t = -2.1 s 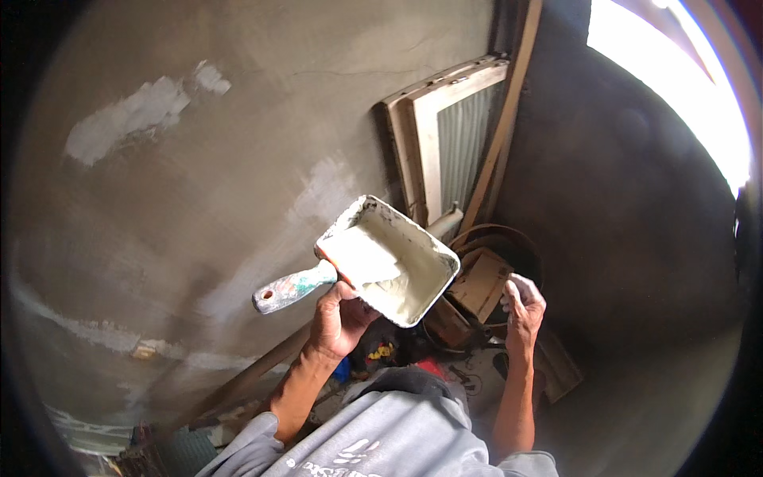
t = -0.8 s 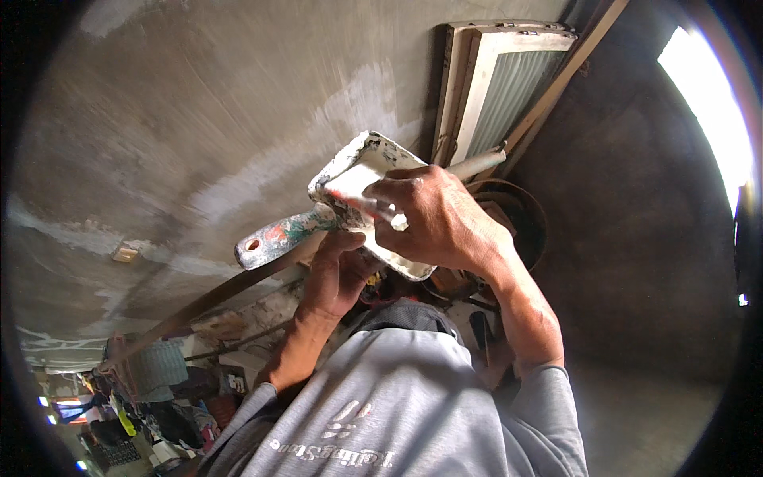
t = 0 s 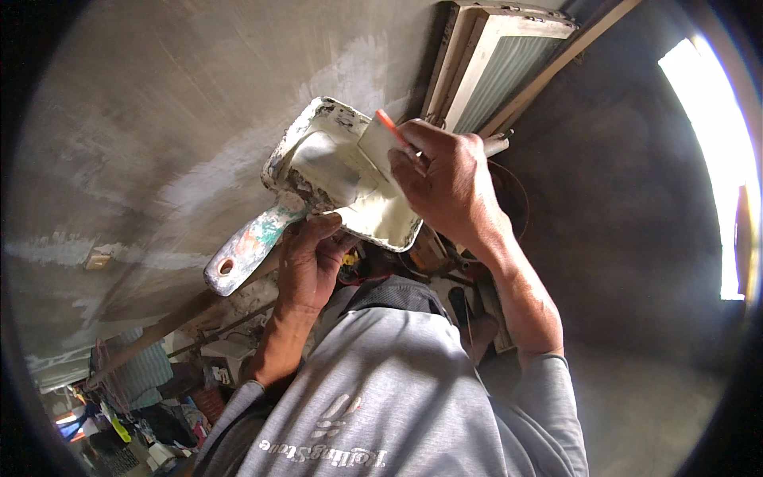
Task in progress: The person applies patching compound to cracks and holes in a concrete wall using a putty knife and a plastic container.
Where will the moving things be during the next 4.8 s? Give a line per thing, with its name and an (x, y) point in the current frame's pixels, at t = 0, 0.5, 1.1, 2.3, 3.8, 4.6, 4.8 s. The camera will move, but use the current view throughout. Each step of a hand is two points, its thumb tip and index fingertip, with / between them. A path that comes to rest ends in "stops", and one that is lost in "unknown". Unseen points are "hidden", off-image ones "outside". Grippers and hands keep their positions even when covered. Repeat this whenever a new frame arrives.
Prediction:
rectangular plastic container of patching compound: (342, 174) (346, 172) (344, 177) (453, 183) (374, 167) (414, 205) (422, 224)
putty knife with paint-spattered handle: (290, 205) (281, 198) (281, 201) (288, 199) (484, 209) (462, 127) (420, 127)
flat scraper with orange edge: (385, 145) (389, 181) (415, 177) (437, 126) (410, 113) (489, 166) (485, 190)
left hand: (329, 222)/(328, 199) (317, 209)/(324, 194) (317, 216)/(324, 197) (330, 226)/(339, 194) (349, 207)/(360, 176) (367, 231)/(395, 199) (375, 233)/(406, 214)
right hand: (403, 156)/(407, 150) (425, 198)/(399, 174) (443, 184)/(444, 163) (297, 194)/(290, 145) (539, 247)/(556, 217) (499, 105)/(481, 42) (453, 104)/(412, 60)

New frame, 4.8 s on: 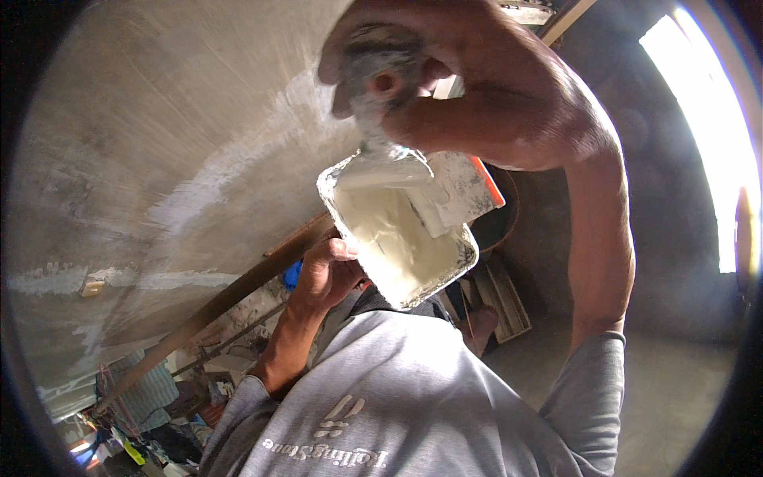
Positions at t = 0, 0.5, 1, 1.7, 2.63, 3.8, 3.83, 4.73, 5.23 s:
rectangular plastic container of patching compound: (396, 234) (397, 238) (397, 230) (395, 219) (378, 178) (374, 180) (376, 179) (374, 188) (376, 198)
putty knife with paint-spattered handle: (381, 137) (351, 130) (345, 116) (331, 107) (307, 105) (299, 98) (300, 96) stops
flat scraper with orange edge: (458, 193) (455, 202) (453, 194) (445, 172) (380, 195) (429, 157) (434, 158) (398, 180) (386, 179)
left hand: (348, 247)/(379, 225) (350, 257)/(374, 241) (345, 253)/(379, 222) (350, 245)/(377, 209) (351, 220)/(363, 193) (355, 212)/(358, 176) (355, 212)/(359, 176) (337, 214)/(353, 188) (337, 219)/(350, 190)
right hand: (415, 110)/(370, 67) (343, 88)/(321, 74) (328, 70)/(313, 66) (409, 101)/(427, 70) (412, 213)/(394, 195) (460, 153)/(456, 143) (462, 154)/(459, 145) (419, 176)/(414, 165) (413, 158)/(422, 169)

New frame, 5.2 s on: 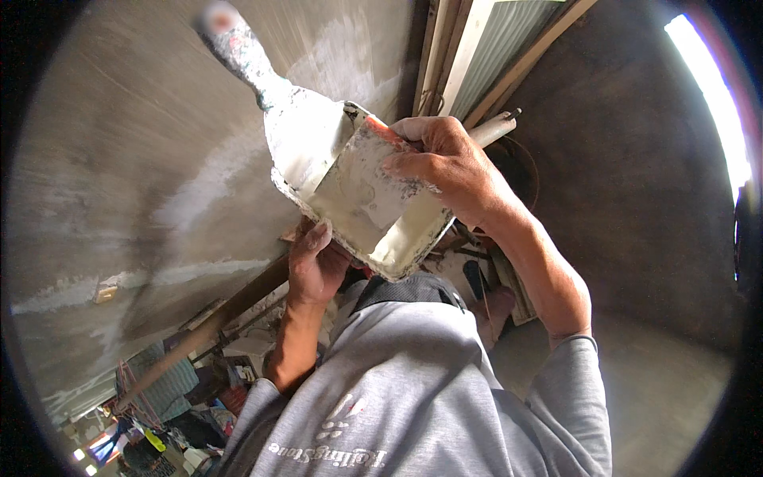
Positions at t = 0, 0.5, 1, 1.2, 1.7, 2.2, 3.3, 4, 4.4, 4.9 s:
rectangular plastic container of patching compound: (364, 200) (370, 201) (331, 197) (300, 224) (278, 236) (281, 232) stops
putty knife with paint-spattered handle: (278, 95) (264, 106) (219, 145) (186, 192) (169, 219) stops
flat scraper with orange edge: (370, 181) (420, 149) (473, 13) outside outside outside outside outside outside outside
left hand: (320, 228)/(337, 192) (325, 229)/(336, 189) (292, 250)/(297, 209) (269, 281)/(269, 240) (258, 283)/(258, 253) (256, 289)/(252, 243) stops
right hand: (398, 158)/(411, 167) (466, 144)/(455, 124) (500, 29)/(496, 19) outside outside outside outside outside (453, 2)/(449, 0) outside

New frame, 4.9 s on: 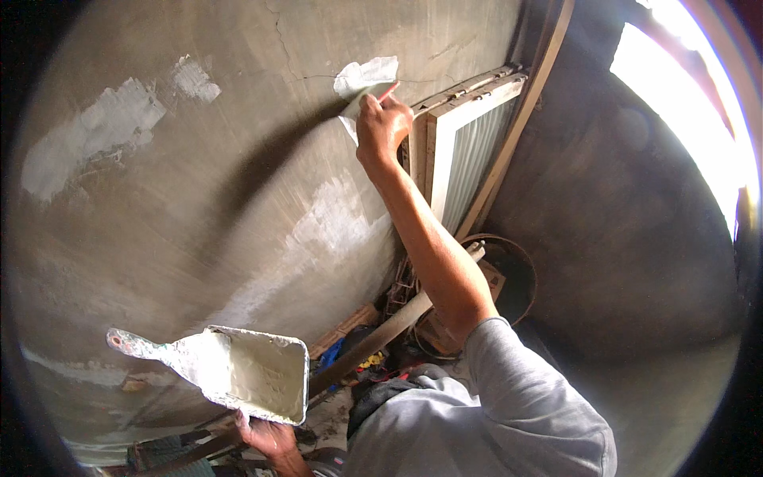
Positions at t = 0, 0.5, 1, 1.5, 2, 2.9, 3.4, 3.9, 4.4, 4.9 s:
rectangular plastic container of patching compound: (258, 373) (261, 373) (262, 372) (260, 376) (261, 375) (263, 374) (266, 373) (275, 374) (278, 371) (280, 370)
flat scraper with orange edge: (370, 103) (418, 102) (411, 91) (341, 98) (386, 98) (383, 155) (355, 79) (399, 150) (390, 79) (386, 156)
right hand: (370, 99)/(370, 110) (425, 105)/(431, 115) (412, 104)/(412, 103) (357, 113)/(357, 109) (401, 111)/(402, 108) (388, 160)/(385, 157) (368, 90)/(367, 100) (404, 151)/(405, 154) (401, 88)/(403, 99) (386, 155)/(388, 160)

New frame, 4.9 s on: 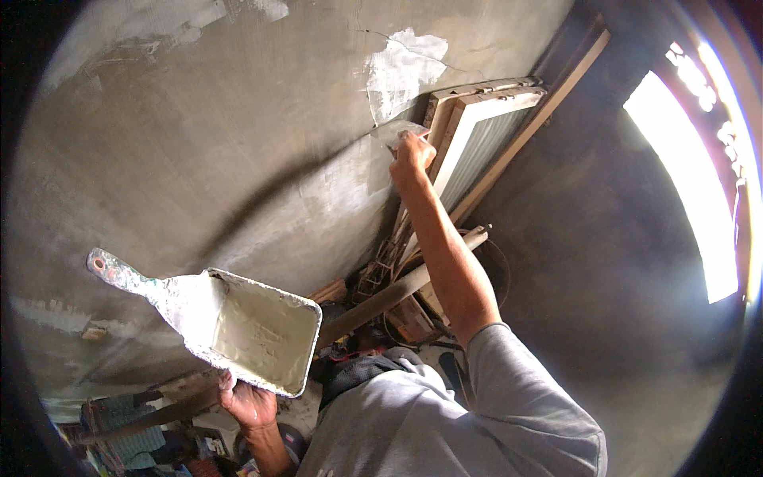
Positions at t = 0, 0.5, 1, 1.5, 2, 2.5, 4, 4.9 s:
rectangular plastic container of patching compound: (256, 332) (263, 327) (264, 321) stops
putty knife with paint-spattered handle: (155, 290) (160, 285) (165, 285) (164, 282) (163, 282) (163, 281) (163, 279) (165, 274)
flat scraper with orange edge: (403, 135) (405, 79) (405, 36) (420, 97) (408, 31) (382, 38) (406, 154) (391, 96)
left hand: (225, 378)/(225, 346) (232, 377)/(230, 345) (237, 369)/(237, 336) (231, 367)/(234, 332) (232, 368)/(234, 338) (237, 366)/(234, 330) stops
right hand: (404, 133)/(404, 139) (413, 72)/(415, 78) (396, 59)/(405, 45) (425, 105)/(425, 116) (409, 36)/(411, 47) (372, 68)/(382, 45) (411, 152)/(412, 154) (396, 91)/(399, 92)

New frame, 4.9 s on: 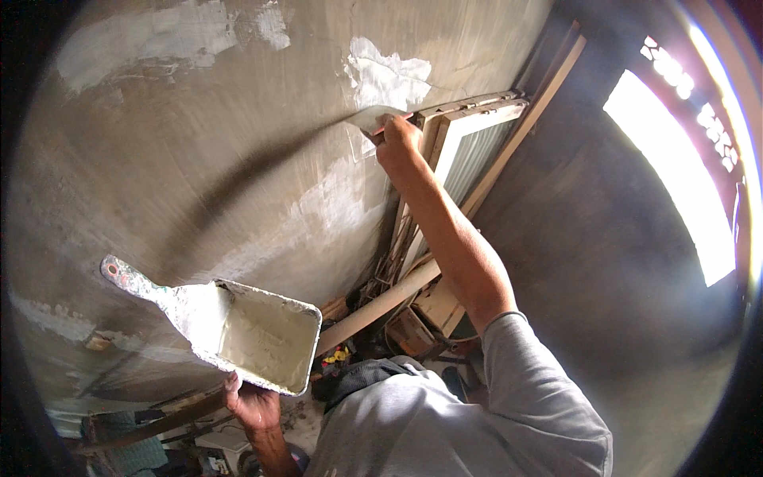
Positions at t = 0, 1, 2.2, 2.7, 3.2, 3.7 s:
flat scraper with orange edge: (376, 122) (365, 143) (378, 166) (383, 99) (398, 147) (404, 95)
right hand: (381, 117)/(384, 117) (365, 141)/(371, 142) (387, 158)/(390, 163) (391, 99)/(388, 98) (406, 143)/(408, 142) (410, 93)/(413, 95)

